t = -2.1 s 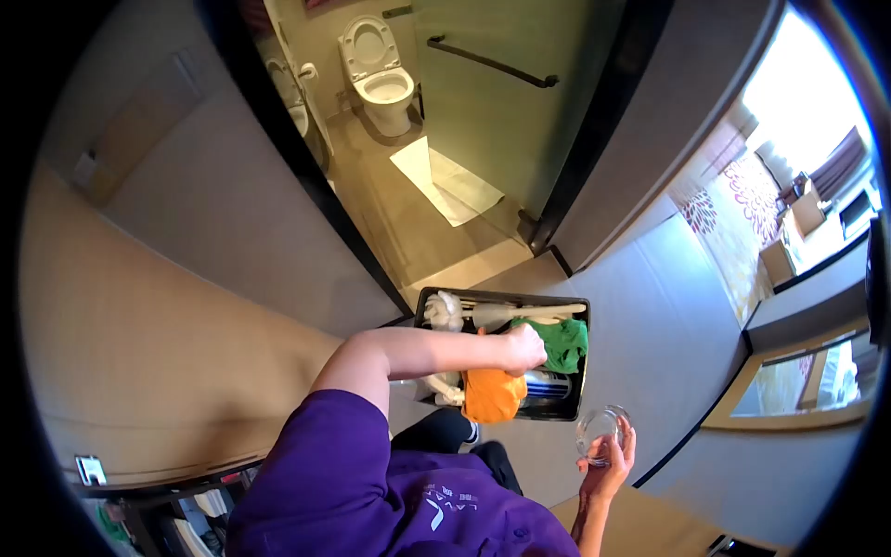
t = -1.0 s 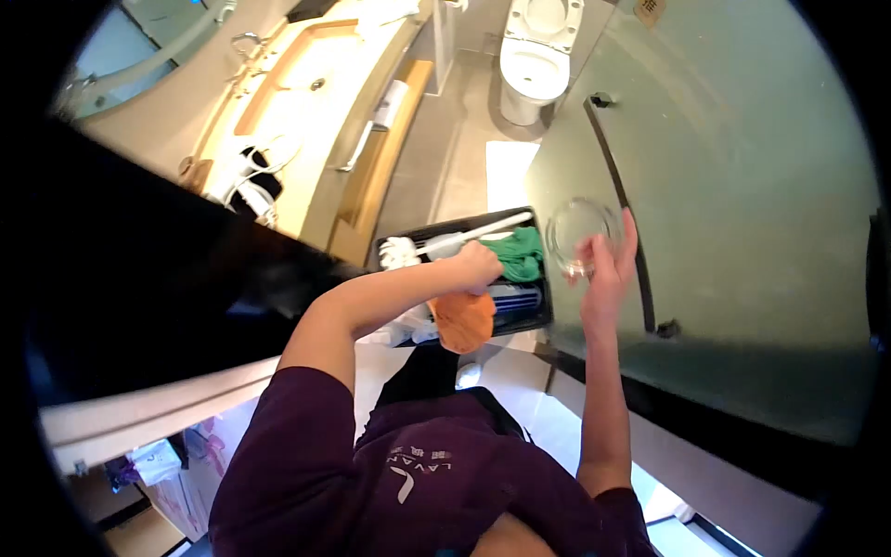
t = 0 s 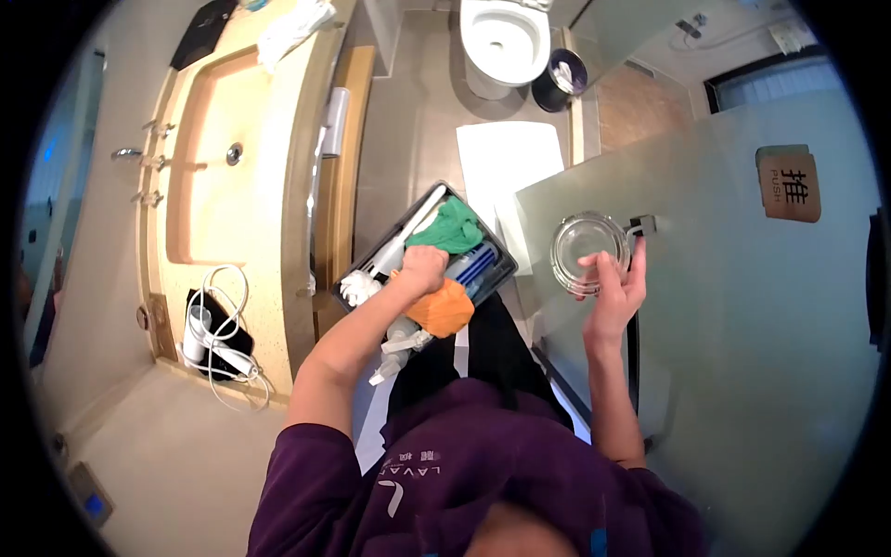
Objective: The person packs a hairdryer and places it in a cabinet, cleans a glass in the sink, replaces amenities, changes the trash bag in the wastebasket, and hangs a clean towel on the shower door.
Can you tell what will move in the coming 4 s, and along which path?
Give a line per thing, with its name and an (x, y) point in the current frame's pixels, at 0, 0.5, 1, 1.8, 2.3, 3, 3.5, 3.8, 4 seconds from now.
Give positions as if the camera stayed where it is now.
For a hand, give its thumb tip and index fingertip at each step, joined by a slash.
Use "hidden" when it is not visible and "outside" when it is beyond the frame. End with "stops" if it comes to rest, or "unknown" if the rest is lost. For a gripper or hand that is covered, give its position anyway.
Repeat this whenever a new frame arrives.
black cleaning caddy with supplies: (427, 267) (438, 209) (453, 125) (414, 117) (414, 113) (418, 123) stops
clear glass ashtray: (590, 253) (636, 225) (558, 146) (480, 170) (476, 163) (498, 127) (271, 69) (214, 181) (210, 189)
frosted glass door with bar handle: (696, 306) (700, 330) (593, 265) stops
left hand: (434, 275)/(436, 270) (445, 205)/(444, 202) (461, 119)/(458, 116) (416, 108)/(411, 108) (415, 98)/(408, 98) (484, 109)/(485, 129) (278, 95)/(273, 92) (213, 197)/(212, 200) (214, 203)/(213, 205)
right hand: (607, 255)/(638, 236) (651, 225)/(678, 218) (571, 144)/(573, 143) (483, 163)/(492, 165) (478, 153)/(488, 156) (506, 131)/(511, 133) (475, 93)/(470, 97) (493, 125)/(488, 127) (490, 127)/(488, 130)

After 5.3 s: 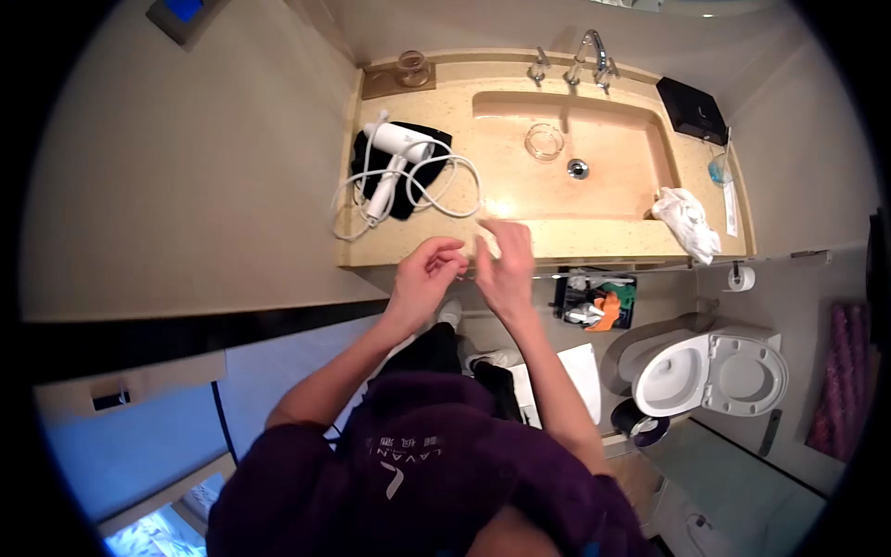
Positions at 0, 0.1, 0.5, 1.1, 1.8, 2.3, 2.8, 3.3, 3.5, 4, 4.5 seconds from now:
white hairdryer with cord: (395, 153) (395, 153) (396, 141) (484, 322) (359, 380) (271, 410) (269, 454) (273, 495) (273, 479) (242, 464) (266, 430)
left hand: (457, 262)/(461, 244) (414, 261)/(417, 244) (364, 272)/(370, 264) (350, 405)/(358, 402) (299, 420)/(319, 405) (225, 422)/(244, 412) (232, 454)/(259, 454) (237, 505)/(259, 503) (235, 497)/(255, 492) (218, 487)/(252, 478) (199, 465)/(234, 452)
right hand: (484, 241)/(487, 224) (415, 201)/(420, 180) (376, 182)/(401, 175) (448, 388)/(469, 373) (426, 478)/(429, 475) (260, 445)/(279, 442) (265, 496)/(267, 477) (252, 499)/(268, 494) (253, 486)/(267, 487) (240, 500)/(243, 501) (285, 464)/(293, 458)

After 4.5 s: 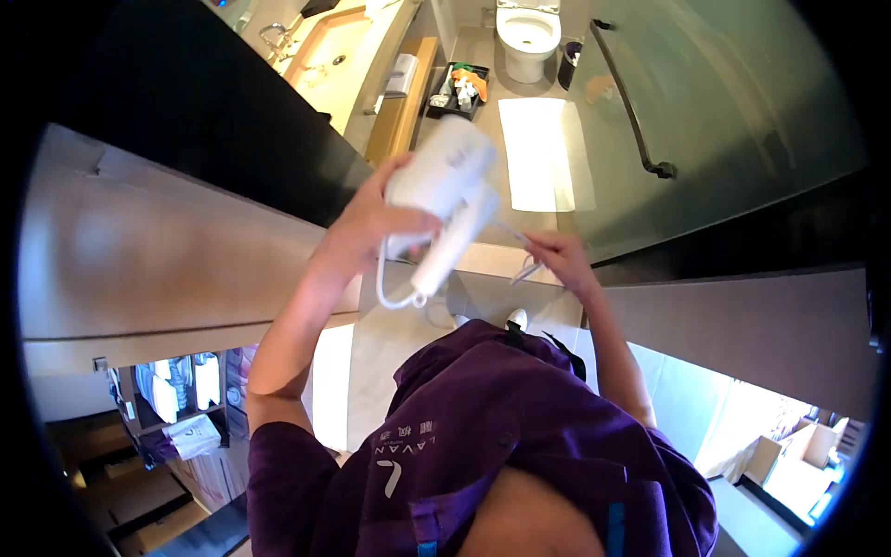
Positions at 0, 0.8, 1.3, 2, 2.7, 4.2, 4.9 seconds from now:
white hairdryer with cord: (443, 195) (441, 203) (406, 129) (410, 160) (445, 211) (402, 180) (399, 197)
black drawstring bag: (295, 125) (295, 125) (295, 125) (295, 125) (295, 125) (295, 125) (318, 110)
left hand: (435, 221)/(429, 171) (410, 244)/(421, 163) (403, 160)/(386, 115) (411, 192)/(393, 136) (422, 256)/(423, 180) (388, 184)/(407, 181) (381, 205)/(396, 202)
right hand: (529, 249)/(522, 237) (480, 222)/(475, 225) (484, 238)/(476, 247) (473, 257)/(465, 260) (491, 219)/(488, 212) (318, 122)/(315, 125) (316, 123)/(317, 119)

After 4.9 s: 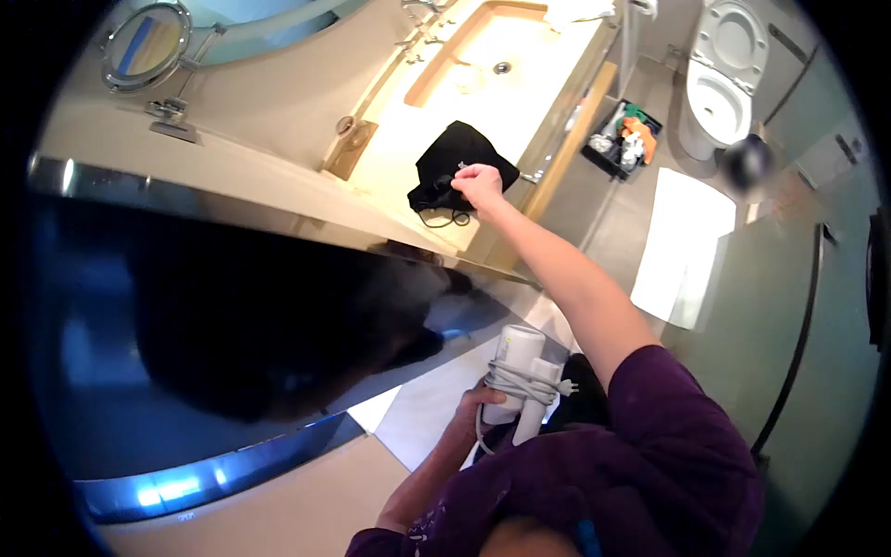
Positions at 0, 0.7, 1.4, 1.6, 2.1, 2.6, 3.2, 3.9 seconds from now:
white hairdryer with cord: (522, 380) (549, 471) outside outside hidden hidden hidden hidden
black drawstring bag: (459, 167) (621, 437) outside outside outside outside hidden outside
left hand: (500, 398)/(516, 371) (515, 466)/(565, 455) outside outside outside outside outside outside
right hand: (453, 183)/(456, 178) (626, 418)/(634, 414) outside outside outside outside unknown

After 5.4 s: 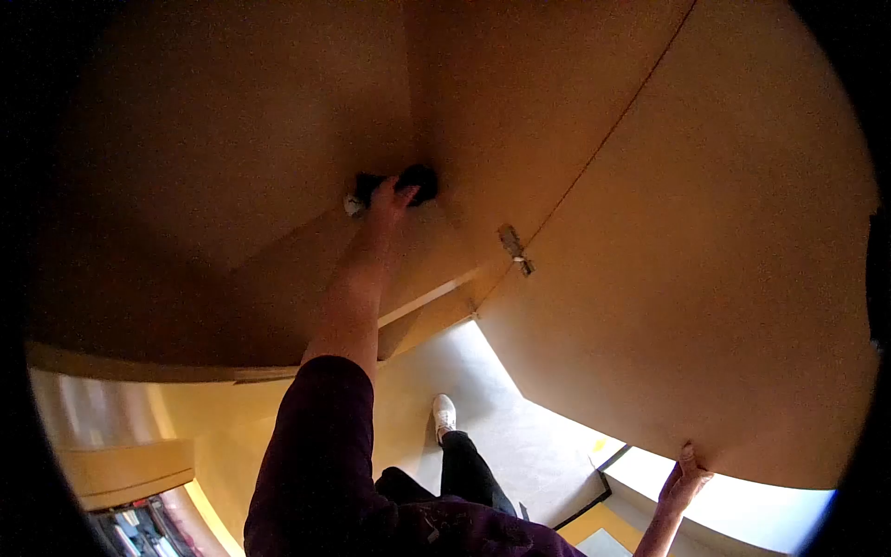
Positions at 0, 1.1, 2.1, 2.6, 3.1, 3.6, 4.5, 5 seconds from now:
light wooden cabinet door: (696, 265) (506, 298) hidden hidden hidden hidden hidden hidden
small blue lighter: hidden hidden hidden hidden (79, 387) (72, 353) (69, 298) (70, 294)
crumpled white hand towel: hidden hidden (87, 273) (87, 273) (87, 273) (87, 273) (82, 273) (78, 293)
left hand: (395, 174)/(398, 173) outside (176, 512)/(176, 510) (114, 423)/(117, 421) (90, 355)/(91, 353) (92, 385)/(91, 389) (76, 297)/(78, 296) (73, 298)/(77, 297)
right hand: (688, 445)/(708, 430) (351, 514)/(349, 491) (151, 485)/(152, 483) (115, 418)/(116, 414) (102, 318)/(103, 304) (107, 292)/(109, 278) (78, 278)/(73, 274) (69, 284)/(70, 284)

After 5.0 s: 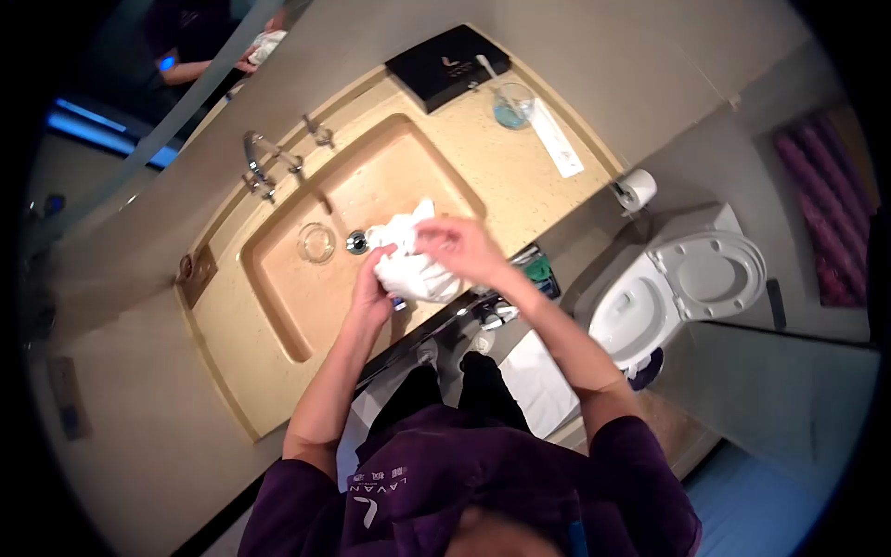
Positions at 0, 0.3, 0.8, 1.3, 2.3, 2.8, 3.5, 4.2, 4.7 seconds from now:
small blue lighter: (398, 302) hidden hidden hidden (232, 290) (287, 282) hidden hidden hidden
crumpled white hand towel: (415, 258) (292, 340) (252, 349) (241, 334) (241, 334) (241, 334) (241, 334) hidden hidden
blue-bottomed drinking glass: (512, 106) (518, 108) (442, 174) (414, 181) (369, 195) (355, 170) (355, 170) (355, 170) hidden
white toothbrush: (496, 81) (496, 81) (455, 157) (352, 221) (249, 289) (291, 277) hidden hidden hidden
long white paper wrapper: (554, 138) (554, 138) (554, 138) (554, 138) (554, 138) (554, 138) (431, 184) (459, 71) (476, 98)
left hand: (388, 247)/(399, 245) (265, 342)/(276, 324) (245, 349)/(234, 337) (319, 229)/(323, 211) (217, 280)/(225, 279) (275, 249)/(278, 249) (467, 190)/(470, 193) (478, 69)/(474, 67) (491, 89)/(488, 85)
right hand: (426, 246)/(424, 228) (508, 123)/(511, 106) (430, 199)/(425, 193) (346, 247)/(343, 246) (364, 213)/(361, 211) (497, 148)/(512, 129) (456, 233)/(470, 225) (566, 406)/(569, 402) (530, 423)/(530, 418)

